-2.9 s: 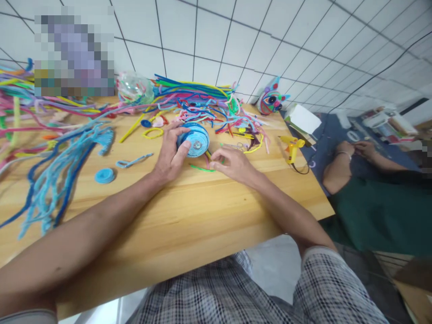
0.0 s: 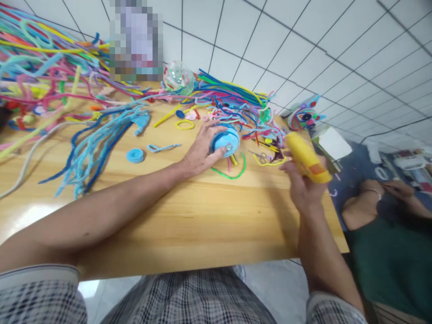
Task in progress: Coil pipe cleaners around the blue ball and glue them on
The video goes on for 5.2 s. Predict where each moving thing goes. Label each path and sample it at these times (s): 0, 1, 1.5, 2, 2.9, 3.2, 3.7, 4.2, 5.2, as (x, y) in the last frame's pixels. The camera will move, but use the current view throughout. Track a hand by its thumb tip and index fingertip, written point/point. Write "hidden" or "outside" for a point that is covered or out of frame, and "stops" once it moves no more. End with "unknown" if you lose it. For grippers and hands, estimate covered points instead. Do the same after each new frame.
yellow glue gun: (307, 159) (252, 165) stops
right hand: (287, 164)/(288, 161) (245, 173)/(247, 164) stops

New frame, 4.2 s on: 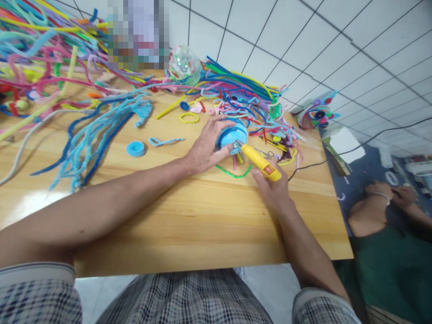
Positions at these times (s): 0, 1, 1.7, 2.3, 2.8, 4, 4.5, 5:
yellow glue gun: (261, 163) (260, 163) (262, 164) (262, 164) (262, 163) (261, 163) (305, 152) hidden
right hand: (252, 170)/(253, 164) (251, 170)/(252, 165) (251, 171)/(253, 165) (253, 171)/(254, 165) (253, 170)/(254, 165) (252, 171)/(253, 165) (286, 158)/(282, 155) unknown

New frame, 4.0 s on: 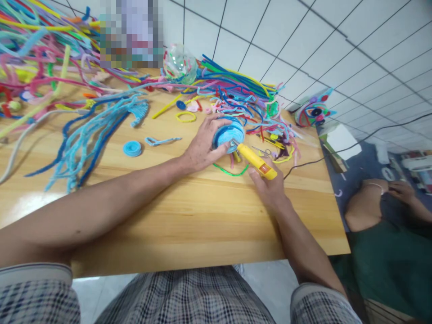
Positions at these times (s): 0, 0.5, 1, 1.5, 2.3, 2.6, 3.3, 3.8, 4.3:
yellow glue gun: (257, 161) (294, 149) hidden hidden (325, 162) stops
green pipe cleaner: (238, 175) (238, 175) (238, 175) (238, 175) (233, 175) (235, 165) (236, 145) stops
right hand: (249, 169)/(250, 164) (282, 155)/(279, 152) unknown

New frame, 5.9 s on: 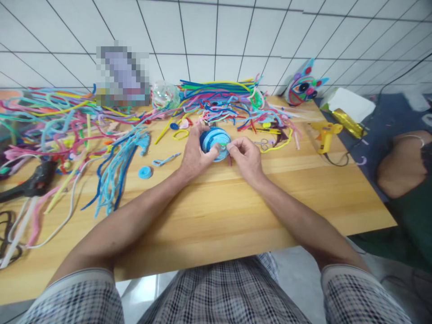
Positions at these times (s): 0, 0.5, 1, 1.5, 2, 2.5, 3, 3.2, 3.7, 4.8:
right hand: (225, 143)/(230, 150) (225, 144)/(230, 151) (225, 143)/(230, 151) (225, 147)/(226, 148) (231, 152)/(222, 146) (232, 152)/(223, 144) (234, 152)/(222, 145) stops

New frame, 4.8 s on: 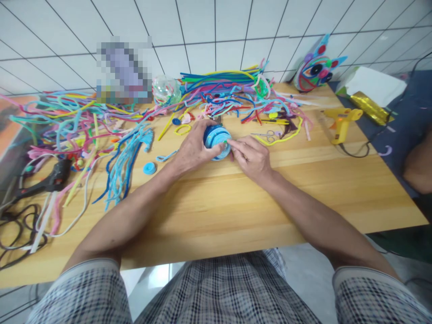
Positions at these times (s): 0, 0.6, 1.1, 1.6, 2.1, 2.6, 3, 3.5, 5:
left hand: (225, 146)/(217, 125) (224, 141)/(212, 119) (225, 144)/(212, 122) (225, 141)/(215, 121) (223, 142)/(211, 121) (224, 140)/(212, 123) (221, 138)/(209, 121) (226, 142)/(213, 121) (223, 140)/(213, 122)

